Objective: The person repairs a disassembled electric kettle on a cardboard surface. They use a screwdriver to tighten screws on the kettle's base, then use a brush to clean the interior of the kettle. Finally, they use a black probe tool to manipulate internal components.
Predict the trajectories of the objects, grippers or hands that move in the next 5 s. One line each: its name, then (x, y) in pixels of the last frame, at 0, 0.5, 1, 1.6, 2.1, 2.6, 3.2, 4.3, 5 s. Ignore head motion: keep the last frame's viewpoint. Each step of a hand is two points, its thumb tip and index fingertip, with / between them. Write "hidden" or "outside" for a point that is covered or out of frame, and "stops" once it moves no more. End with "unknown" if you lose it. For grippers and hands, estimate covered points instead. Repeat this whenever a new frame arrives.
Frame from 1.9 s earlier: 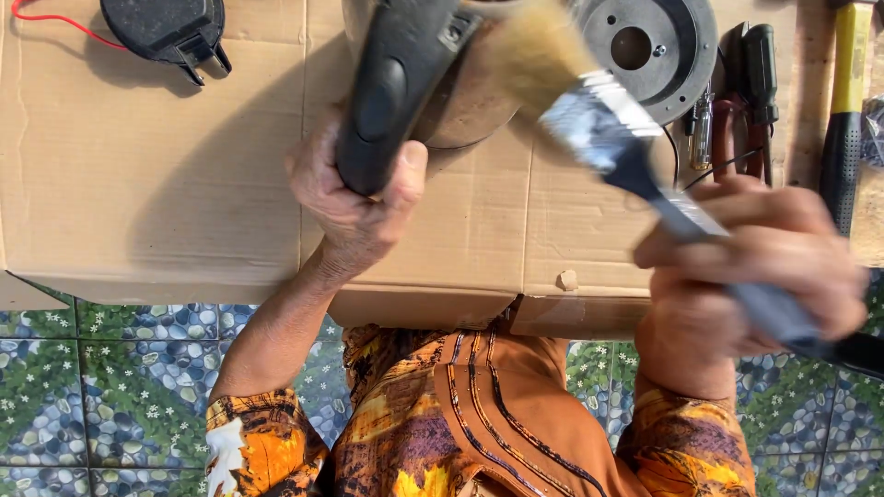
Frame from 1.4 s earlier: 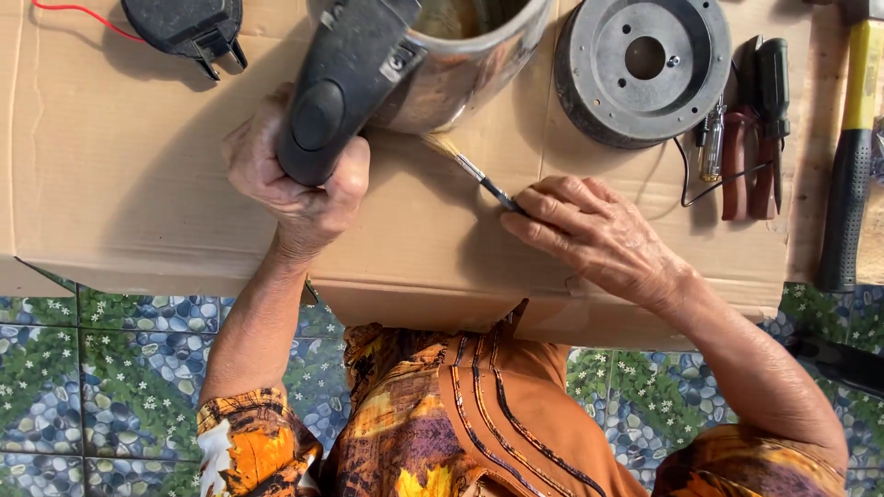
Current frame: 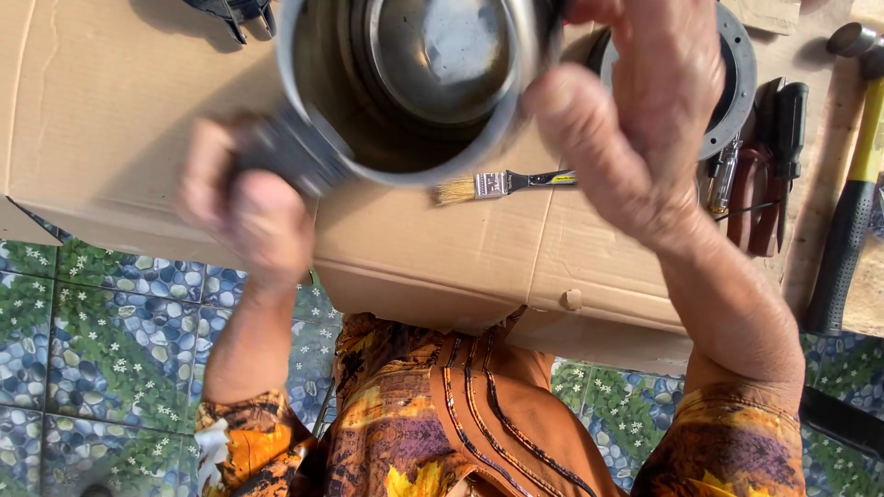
stainless steel kettle with black handle: (407, 80) (423, 66) (426, 56) (419, 51) (411, 55) (414, 56) (441, 63) (436, 46) (443, 43)
clear-handled tester screwdriver: (724, 173) (724, 173) (724, 173) (724, 173) (724, 173) (783, 103) (719, 127) (560, 146) (553, 136)
left hand: (277, 176)/(271, 146) outside/(288, 41) outside/(290, 23) outside outside outside outside outside outside

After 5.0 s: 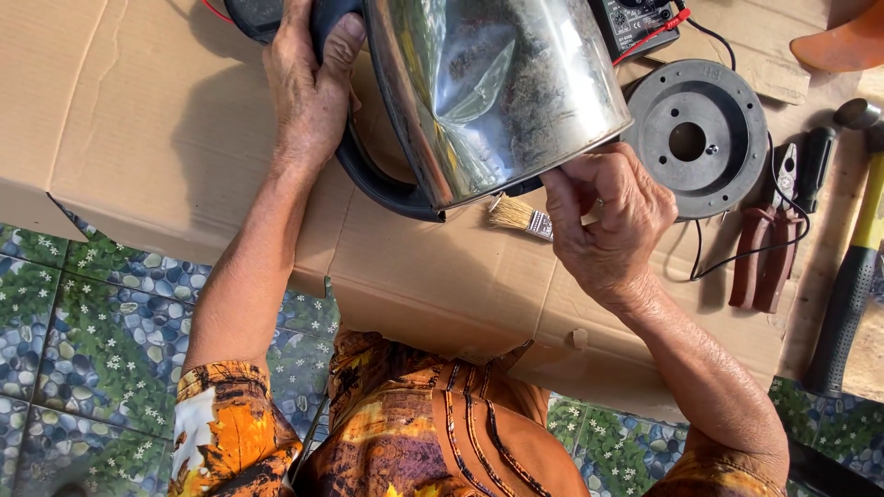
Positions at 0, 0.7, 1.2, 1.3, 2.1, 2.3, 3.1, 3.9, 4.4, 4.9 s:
left hand: (353, 18)/outside (351, 23)/(338, 6) (351, 20)/(335, 29) (352, 21)/(337, 28) (350, 29)/(339, 19) (347, 37)/(337, 48) (347, 44)/(334, 58) (347, 47)/(336, 56) (349, 47)/(339, 52) (351, 49)/(341, 50)
right hand: (553, 158)/(575, 185) (513, 169)/(567, 131) (508, 171)/(557, 153) (514, 169)/(557, 158) (521, 182)/(572, 126) (529, 146)/(585, 103) (539, 140)/(586, 96) (546, 150)/(582, 94) (574, 143)/(587, 111) (560, 145)/(581, 118)

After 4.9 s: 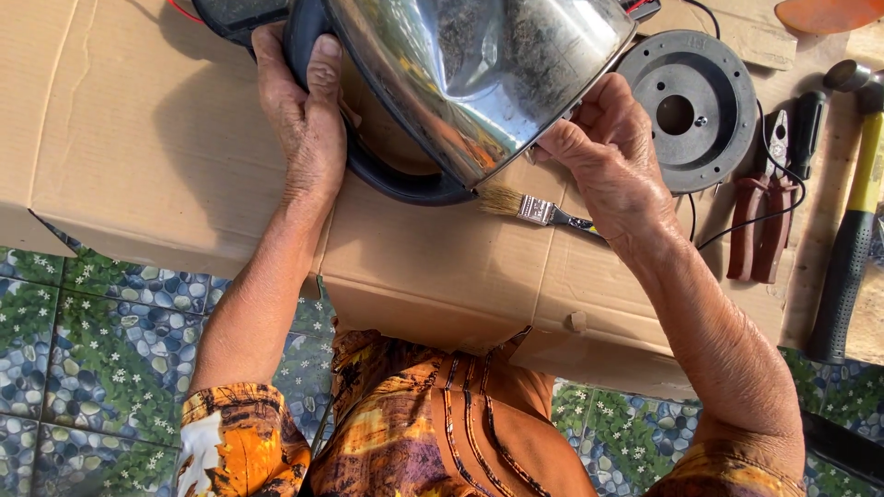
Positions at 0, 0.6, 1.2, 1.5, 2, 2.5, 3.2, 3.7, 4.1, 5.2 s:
stainless steel kettle with black handle: (470, 80) (474, 86) (479, 93) (478, 84) (476, 77) (490, 76) (499, 75) (496, 73) (492, 71) (485, 83)
left hand: (320, 43)/(311, 45) (323, 39)/(313, 37) (329, 45)/(315, 27) (334, 29)/(314, 3) (339, 15)/(323, 2) (348, 1)/(334, 10) (345, 4)/(323, 31) (386, 50)/(384, 67) (378, 53)/(377, 71) (369, 53)/(374, 70)
right hand: (541, 129)/(561, 100) (553, 133)/(566, 112) (598, 111)/(604, 136) (577, 86)/(590, 107) (543, 129)/(572, 89) (544, 140)/(589, 114) (545, 120)/(591, 104) (593, 98)/(618, 74) (801, 173)/(806, 171) (808, 155)/(789, 139)

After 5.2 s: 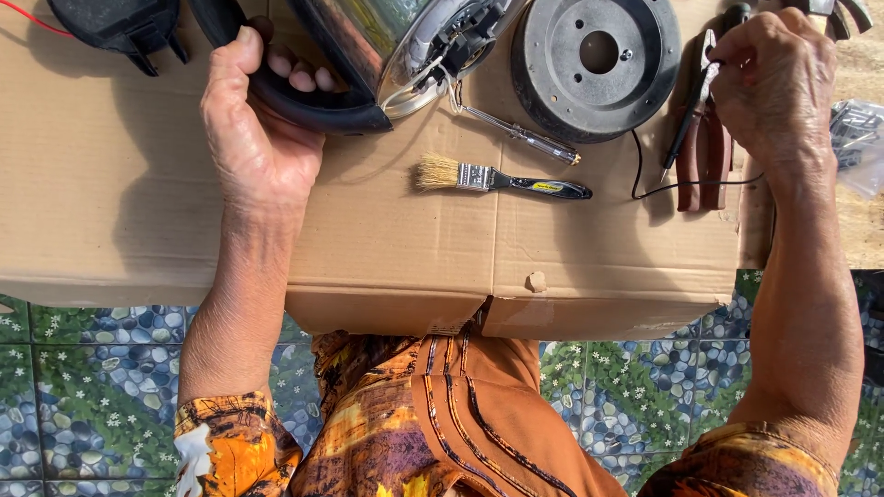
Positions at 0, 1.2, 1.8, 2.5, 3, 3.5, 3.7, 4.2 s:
stainless steel kettle with black handle: (387, 50) (383, 50) (374, 50) (363, 48) stops
black multimeter probe: (691, 113) (641, 120) (689, 50) outside (567, 60) (554, 25) (552, 20) (551, 29)
left hand: (249, 36)/(261, 56) (249, 42)/(258, 52) (245, 58)/(253, 53) (238, 70)/(244, 66) stops
right hand: (738, 72)/(717, 59) (665, 108)/(687, 98) outside outside (576, 63)/(604, 64) (569, 27)/(586, 22) (572, 18)/(589, 11) (565, 27)/(587, 24)

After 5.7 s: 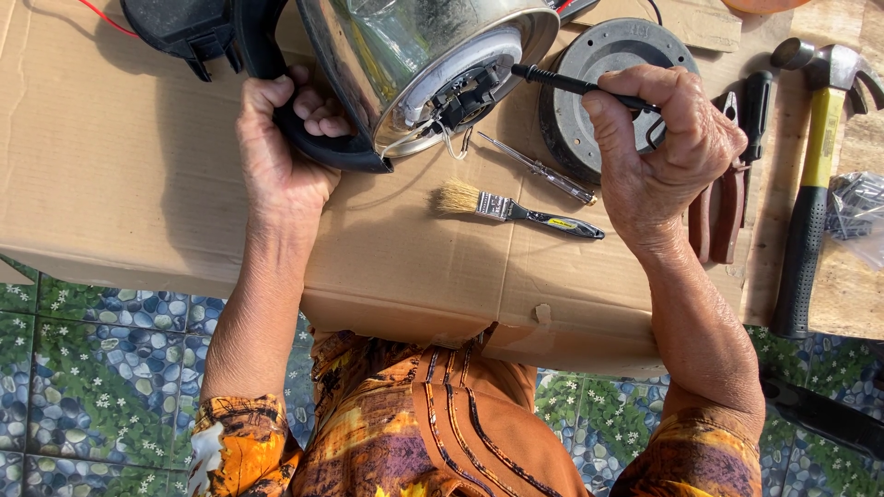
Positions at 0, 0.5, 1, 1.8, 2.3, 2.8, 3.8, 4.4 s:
black multimeter probe: (581, 87) (595, 80) (570, 92) (565, 93) (538, 80) (520, 84) stops
right hand: (595, 86)/(613, 89) (614, 73)/(636, 83) (585, 86)/(615, 88) (563, 77)/(594, 80) (530, 65)/(556, 72) (517, 75)/(537, 75) (517, 77)/(541, 79) (516, 75)/(529, 75)

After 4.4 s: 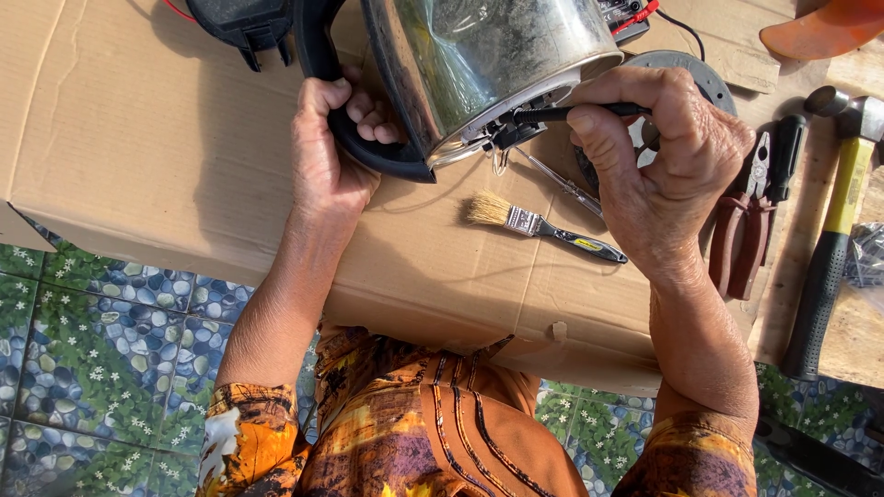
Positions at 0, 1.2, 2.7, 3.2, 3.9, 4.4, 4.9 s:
black multimeter probe: (577, 113) (572, 125) (595, 127) (594, 122) (586, 121) stops
right hand: (579, 99)/(592, 100) (579, 118)/(589, 107) (604, 108)/(619, 111) (615, 94)/(623, 103) (603, 97)/(601, 108) (600, 100)/(606, 107) (612, 96)/(610, 110)

